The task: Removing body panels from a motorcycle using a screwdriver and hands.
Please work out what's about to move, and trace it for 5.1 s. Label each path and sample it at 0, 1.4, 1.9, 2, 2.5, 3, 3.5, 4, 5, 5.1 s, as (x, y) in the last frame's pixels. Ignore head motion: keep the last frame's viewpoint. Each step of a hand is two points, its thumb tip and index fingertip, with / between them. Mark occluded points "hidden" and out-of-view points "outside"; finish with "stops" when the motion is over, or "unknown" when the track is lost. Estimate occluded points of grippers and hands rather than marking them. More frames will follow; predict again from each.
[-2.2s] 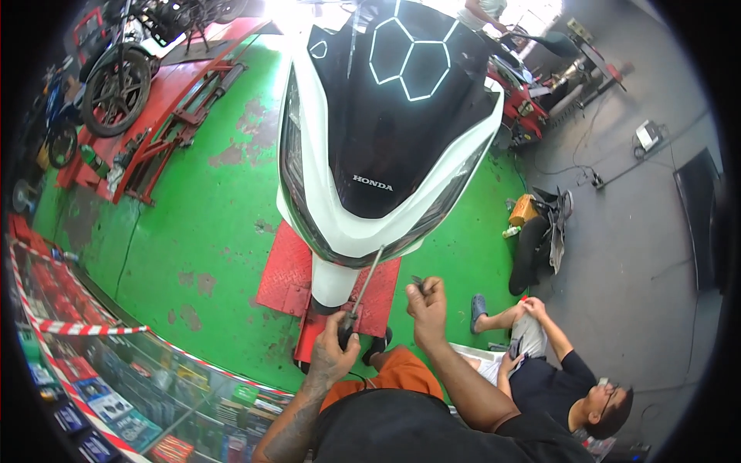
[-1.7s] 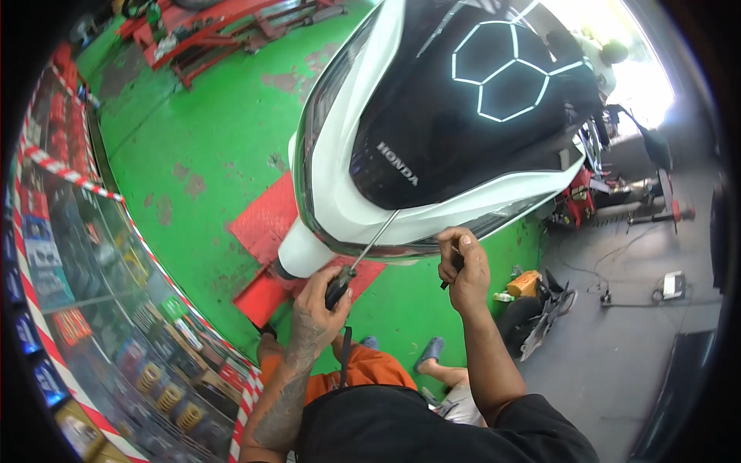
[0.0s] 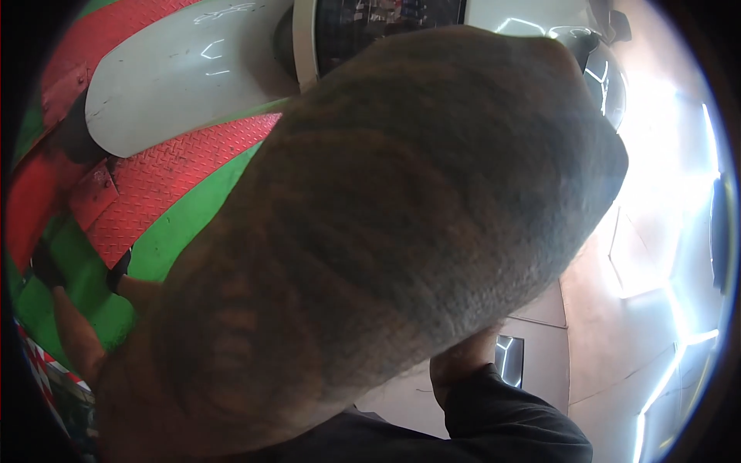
black-handled screwdriver: hidden (308, 127) (304, 67) (312, 80) (265, 78) (300, 57) (279, 108) (255, 110) (329, 152) (342, 164)
black plastic pry tool: hidden (375, 161) (365, 127) (345, 112) (367, 87) (369, 77) (337, 128) (339, 213) (397, 259) (408, 266)
left hand: (423, 188)/(480, 141) (219, 181)/(192, 110) (146, 87)/(168, 112) (168, 214)/(176, 142) (176, 49)/(171, 70) outside/(193, 73) (190, 182)/(162, 138) (210, 179)/(175, 148) (306, 215)/(259, 194) (323, 226)/(277, 195)
right hand: (562, 158)/(531, 127) (416, 125)/(366, 104) (425, 83)/(398, 44) (404, 64)/(376, 34) (441, 56)/(426, 19) (460, 50)/outside (395, 88)/(350, 53) (369, 196)/(315, 175) (397, 262)/(382, 235) (408, 265)/(409, 216)

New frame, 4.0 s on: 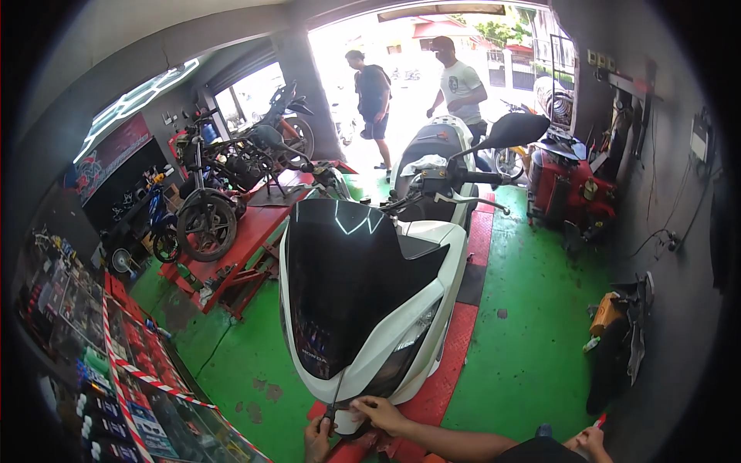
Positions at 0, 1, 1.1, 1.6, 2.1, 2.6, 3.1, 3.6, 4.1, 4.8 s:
black-handled screwdriver: (333, 402) (343, 399) (344, 400) (345, 397) (339, 395) (338, 394) (340, 391) (339, 391) (339, 387) (338, 404)
black plastic pry tool: (369, 404) (391, 404) (390, 405) (366, 400) (356, 402) (355, 401) (366, 395) (366, 407) (364, 406) (362, 399)
left hand: (326, 418)/(328, 416) (340, 415)/(336, 416) (341, 415)/(337, 414) (340, 407)/(337, 404) (337, 405)/(331, 401) (339, 404)/(332, 398) (341, 401)/(335, 396) (342, 398)/(336, 396) (336, 392)/(335, 392) (339, 411)/(336, 407)
right hand: (356, 400)/(351, 403) (372, 410)/(370, 404) (371, 410)/(368, 395) (360, 400)/(366, 361) (353, 400)/(360, 363) (356, 398)/(358, 363) (353, 397)/(355, 373) (358, 382)/(345, 380) (357, 380)/(342, 380) (343, 388)/(340, 381)

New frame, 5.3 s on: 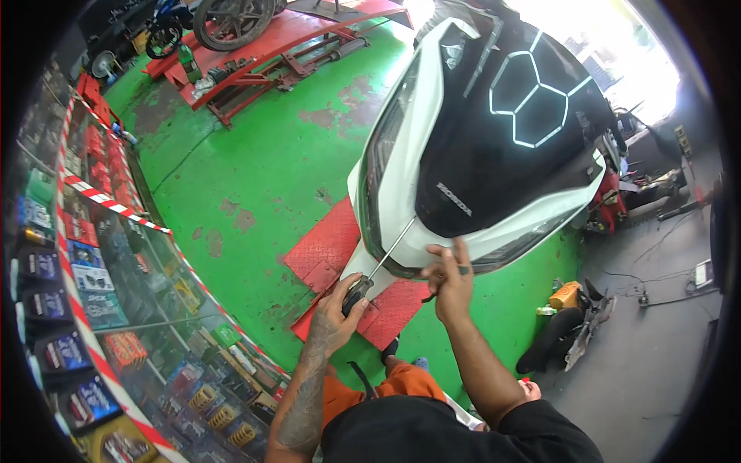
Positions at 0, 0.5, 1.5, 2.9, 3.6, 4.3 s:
black-handled screwdriver: (374, 271) (386, 219) (409, 203) (400, 244) (369, 238) (379, 240)
black plastic pry tool: (446, 281) (482, 262) hidden (440, 311) (420, 278) (399, 244)
left hand: (366, 300)/(359, 274) (378, 255)/(375, 218) (397, 238)/(397, 203) (385, 257)/(384, 258) (347, 229)/(362, 244) (357, 260)/(359, 258)
right hand: (452, 249)/(455, 235) (487, 236)/(511, 214) (498, 227)/(517, 201) (445, 286)/(437, 274) (365, 242)/(357, 229) (373, 235)/(368, 224)

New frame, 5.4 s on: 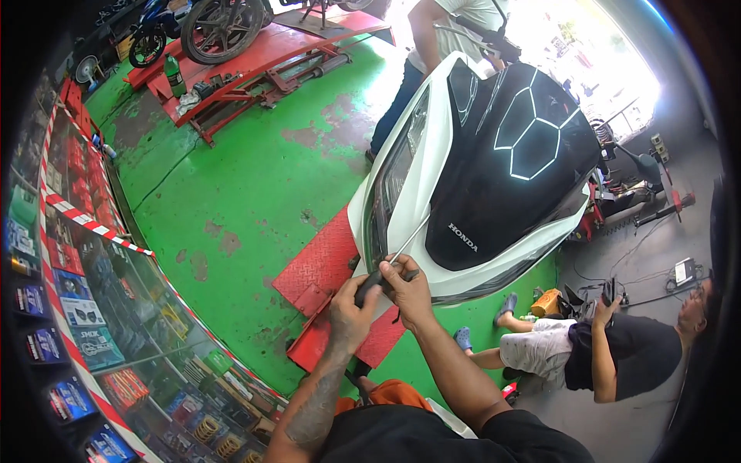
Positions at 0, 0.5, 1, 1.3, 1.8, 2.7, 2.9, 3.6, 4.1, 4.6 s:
black-handled screwdriver: (390, 262) (389, 261) (391, 259) (392, 257) (395, 256) (401, 258) (399, 258) (398, 253) (396, 247) (377, 256)
black plastic pry tool: (405, 284) (401, 293) (405, 293) (405, 292) (413, 284) (409, 279) (412, 280) (416, 299) (398, 257) (402, 246)
left hand: (378, 287)/(364, 275) (375, 283)/(364, 281) (377, 281)/(367, 273) (381, 278)/(370, 267) (381, 262)/(374, 265) (383, 270)/(376, 266) (391, 278)/(379, 265) (391, 268)/(381, 263) (381, 246)/(381, 249) (361, 254)/(369, 264)
right hand: (386, 265)/(385, 255) (389, 263)/(386, 255) (394, 263)/(391, 252) (390, 261)/(389, 253) (414, 245)/(408, 234) (416, 241)/(408, 236) (415, 240)/(410, 238) (400, 281)/(412, 246) (385, 244)/(416, 207) (391, 230)/(428, 203)

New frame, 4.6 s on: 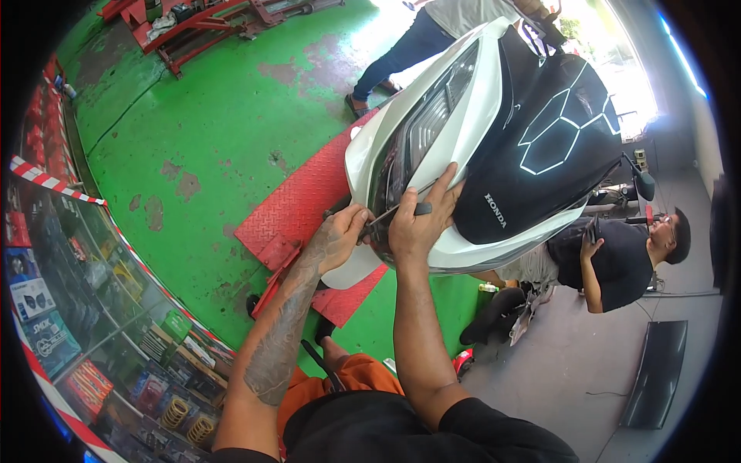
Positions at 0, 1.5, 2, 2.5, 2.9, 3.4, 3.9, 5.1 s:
black-handled screwdriver: (382, 215) (230, 319) (259, 371) (285, 347) (371, 329) (418, 267) (442, 252) (438, 246)
black plastic pry tool: (421, 210) (325, 351) hidden hidden hidden (515, 273) (552, 227) (543, 213)
left hand: (365, 211)/(371, 224) (224, 324)/(236, 323) (255, 376)/(264, 375) (297, 358)/(286, 349) (363, 350)/(356, 335) (400, 290)/(402, 269) (406, 262)/(429, 255) (408, 258)/(424, 254)
right hand: (411, 190)/(458, 166) (326, 327)/(314, 319) (292, 295)/(295, 289) (308, 326)/(310, 328) (392, 317)/(381, 327) (506, 259)/(522, 248) (554, 214)/(556, 199) (547, 219)/(551, 207)

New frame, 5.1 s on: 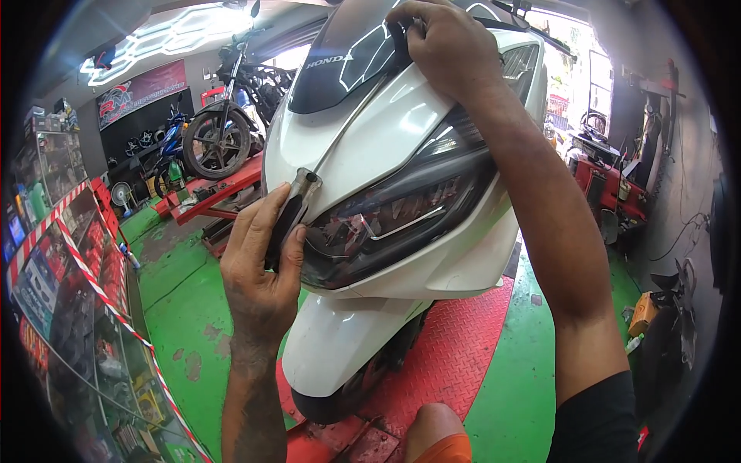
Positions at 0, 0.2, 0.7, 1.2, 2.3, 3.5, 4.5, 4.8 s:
black-handled screwdriver: (314, 172) (315, 169) (311, 157) (321, 155) (307, 177) (242, 417) (276, 418) (303, 417)
black plastic pry tool: (415, 28) (416, 27) (419, 33) (435, 74) (433, 84) hidden hidden hidden
left hand: (295, 230)/(284, 186) (295, 226)/(287, 180) (284, 196)/(271, 170) (307, 190)/(284, 183) (277, 199)/(285, 202) (249, 421)/(258, 417) (254, 413)/(271, 406) (321, 424)/(298, 383)
right hand: (411, 18)/(403, 14) (413, 21)/(405, 17) (420, 29)/(399, 19) (429, 65)/(418, 63) (394, 81)/(400, 73) (350, 317)/(351, 305) (317, 446)/(297, 431) (271, 299)/(265, 265)

